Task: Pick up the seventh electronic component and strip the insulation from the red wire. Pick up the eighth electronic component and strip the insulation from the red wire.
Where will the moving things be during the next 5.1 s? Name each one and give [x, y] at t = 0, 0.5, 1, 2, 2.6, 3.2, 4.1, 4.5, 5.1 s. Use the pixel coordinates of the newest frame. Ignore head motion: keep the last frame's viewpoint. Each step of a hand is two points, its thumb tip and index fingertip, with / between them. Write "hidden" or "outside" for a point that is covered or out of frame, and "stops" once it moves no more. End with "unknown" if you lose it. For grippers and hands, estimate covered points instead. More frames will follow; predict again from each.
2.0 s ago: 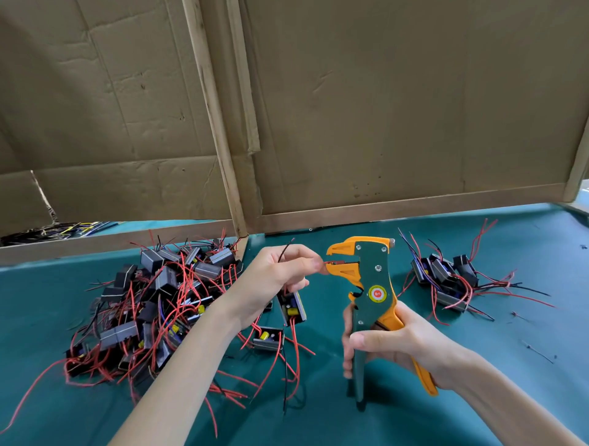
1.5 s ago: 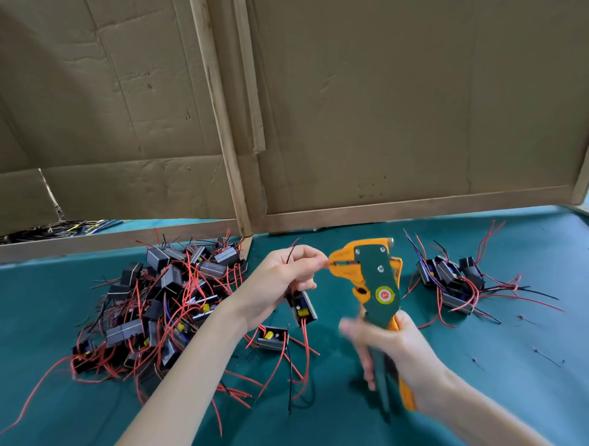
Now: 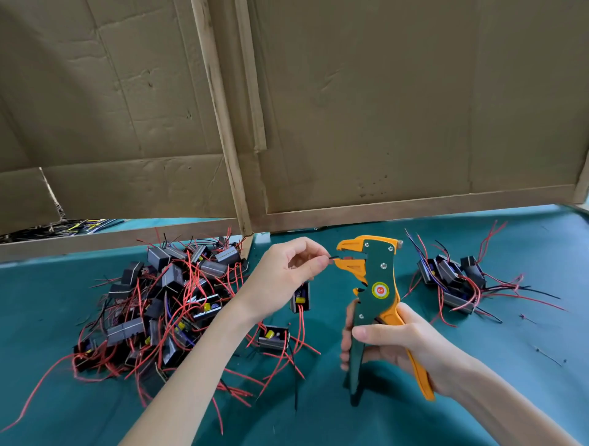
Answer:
green and orange wire stripper: [379, 291] [377, 295] [373, 301] [371, 308] [371, 286] [410, 333] [403, 276] [397, 274] [375, 290]
black wired electronic component: [301, 296] [298, 299] [290, 301] [281, 299] [282, 283] [497, 228] [470, 266] stops
black wired electronic component: [272, 337] [272, 337] [272, 337] [272, 337] [272, 337] [272, 337] [295, 316] [306, 305] [285, 298]
left hand: [328, 259]/[332, 261] [329, 262]/[330, 268] [324, 270]/[325, 276] [320, 270]/[322, 275] [298, 245]/[301, 249] [467, 191]/[469, 187] [327, 341]/[338, 340] [317, 265]/[329, 260] [318, 254]/[324, 256]
right hand: [346, 340]/[342, 326] [345, 342]/[342, 330] [345, 346]/[341, 335] [334, 345]/[347, 345] [346, 321]/[342, 321] [368, 320]/[355, 313] [380, 304]/[371, 293] [374, 312]/[367, 297] [350, 342]/[343, 319]

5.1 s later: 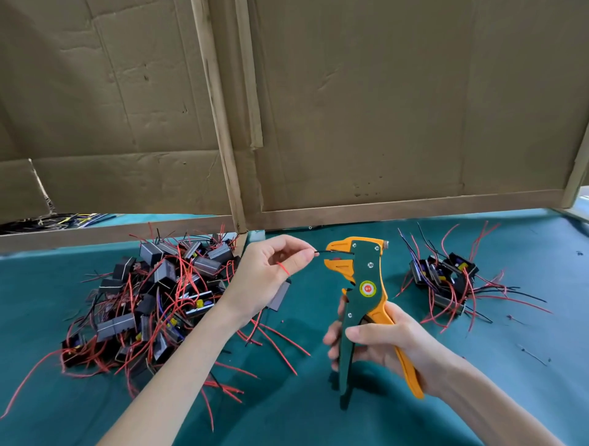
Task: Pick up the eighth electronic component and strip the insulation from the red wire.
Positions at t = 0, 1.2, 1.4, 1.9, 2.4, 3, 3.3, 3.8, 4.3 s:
green and orange wire stripper: [367, 289] [363, 300] [363, 302] [370, 289] [374, 270] [391, 262] [382, 270] [362, 289] [365, 288]
black wired electronic component: [278, 295] [266, 302] [264, 301] [276, 313] [288, 321] [288, 316] [289, 317] [284, 286] [285, 294]
left hand: [312, 252]/[318, 254] [314, 268]/[318, 272] [312, 270]/[315, 273] [313, 274]/[319, 270] [304, 295]/[316, 297] [306, 288]/[305, 278] [313, 292]/[316, 286] [300, 251]/[314, 246] [310, 257]/[316, 252]
right hand: [341, 339]/[335, 317] [334, 347]/[333, 326] [331, 342]/[336, 336] [334, 322]/[338, 328] [361, 292]/[352, 281] [364, 291]/[356, 281] [355, 300]/[348, 287] [333, 324]/[327, 310] [338, 322]/[330, 308]

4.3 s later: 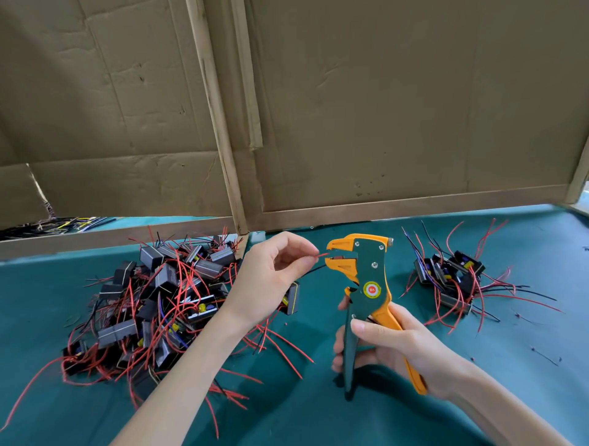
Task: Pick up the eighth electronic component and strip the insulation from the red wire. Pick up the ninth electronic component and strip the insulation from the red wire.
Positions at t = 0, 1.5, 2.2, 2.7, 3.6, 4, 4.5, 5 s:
green and orange wire stripper: [371, 290] [371, 304] [391, 274] [387, 277] [401, 275] [406, 272] [414, 269] [413, 270]
black wired electronic component: [289, 298] [272, 295] [277, 304] [456, 200] [439, 267] stops
black wired electronic component: hidden hidden hidden hidden [265, 298] [285, 276] [312, 244] [284, 199]
left hand: [313, 259]/[319, 254] [307, 269]/[293, 245] [289, 267]/[298, 272] [419, 131]/[437, 126] [258, 267]/[258, 252] [267, 273]/[284, 277] [298, 239]/[302, 214] [279, 207]/[258, 167]
right hand: [344, 326]/[335, 311] [337, 346]/[348, 354] [354, 317]/[346, 306] [348, 323]/[346, 314] [366, 303]/[358, 302] [371, 299]/[360, 300] [377, 295]/[368, 294] [376, 294]/[367, 293]

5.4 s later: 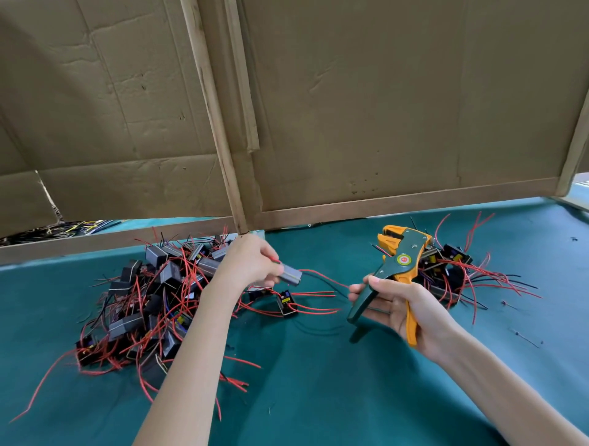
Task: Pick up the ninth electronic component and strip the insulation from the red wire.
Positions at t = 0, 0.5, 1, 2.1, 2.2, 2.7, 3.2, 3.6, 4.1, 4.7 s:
green and orange wire stripper: [403, 260] [410, 257] [412, 255] [378, 268] [375, 271] [371, 277] [370, 282] [369, 285] [366, 289] [373, 272]
black wired electronic component: [289, 275] [305, 303] [289, 310] [300, 292] [300, 293] [286, 288] [280, 292] [275, 292] [270, 290] [274, 307]
left hand: [277, 271]/[278, 266] [295, 305]/[292, 308] [279, 304]/[273, 296] [320, 255]/[315, 250] [321, 255]/[316, 250] [316, 248]/[316, 249] [319, 252]/[319, 255] [321, 256]/[321, 258] [312, 260]/[311, 261] [306, 275]/[307, 263]
right hand: [369, 284]/[360, 284] [374, 277]/[366, 282] [376, 276]/[368, 280] [354, 309]/[346, 306] [352, 313]/[344, 311] [348, 320]/[338, 315] [344, 327]/[337, 318] [339, 331]/[340, 327] [333, 334]/[343, 334] [339, 315]/[340, 311]

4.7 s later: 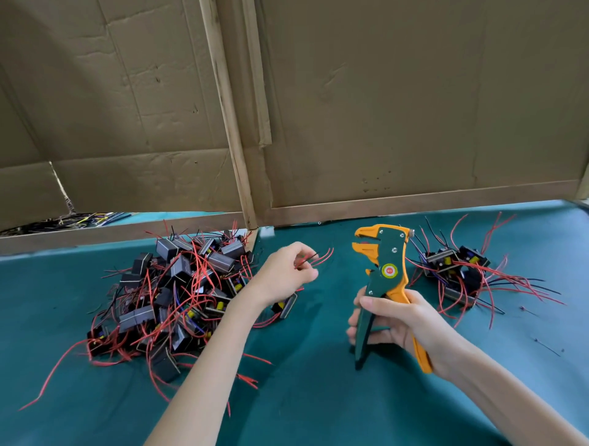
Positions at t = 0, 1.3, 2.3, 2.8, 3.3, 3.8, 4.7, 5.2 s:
green and orange wire stripper: [388, 271] [387, 273] [380, 285] [381, 285] [380, 286] [379, 289] [396, 269] [396, 287]
black wired electronic component: [284, 304] [300, 290] [283, 284] [284, 286] [284, 289] [280, 288] [285, 291] [450, 241]
left hand: [317, 272]/[318, 260] [320, 247]/[327, 248] [330, 256]/[329, 258] [331, 255]/[331, 259] [331, 255]/[332, 260] [330, 261]/[334, 265] [313, 253]/[318, 259] [459, 175]/[468, 177]
right hand: [353, 314]/[353, 310] [358, 313]/[352, 312] [353, 328]/[345, 322] [351, 330]/[345, 323] [352, 332]/[344, 323] [350, 336]/[351, 332] [356, 307]/[350, 302] [360, 314]/[347, 313]

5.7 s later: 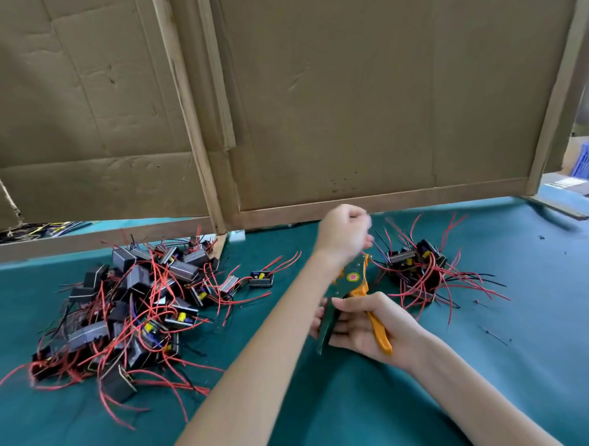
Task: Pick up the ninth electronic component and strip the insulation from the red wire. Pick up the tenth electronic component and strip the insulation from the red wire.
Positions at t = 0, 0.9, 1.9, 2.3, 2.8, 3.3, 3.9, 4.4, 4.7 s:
green and orange wire stripper: [353, 279] [354, 277] [344, 276] [339, 284] [337, 289] [336, 293] [338, 295] [351, 273] [355, 270]
black wired electronic component: [260, 280] [279, 293] [257, 281] [253, 282] [245, 285] [242, 288] [242, 288] [254, 290] [273, 295]
left hand: [363, 219]/[368, 217] [277, 287]/[300, 279] [287, 250]/[291, 250] [288, 256]/[294, 257] [288, 262]/[289, 264] [289, 263]/[290, 267] [287, 262]/[289, 265] [277, 261]/[280, 260] [280, 264]/[298, 269]
right hand: [328, 314]/[319, 315] [332, 308]/[320, 305] [320, 325]/[310, 316] [316, 333]/[308, 325] [314, 340]/[307, 330] [310, 340]/[305, 332] [304, 332]/[322, 343] [319, 309]/[313, 310] [324, 306]/[319, 306]

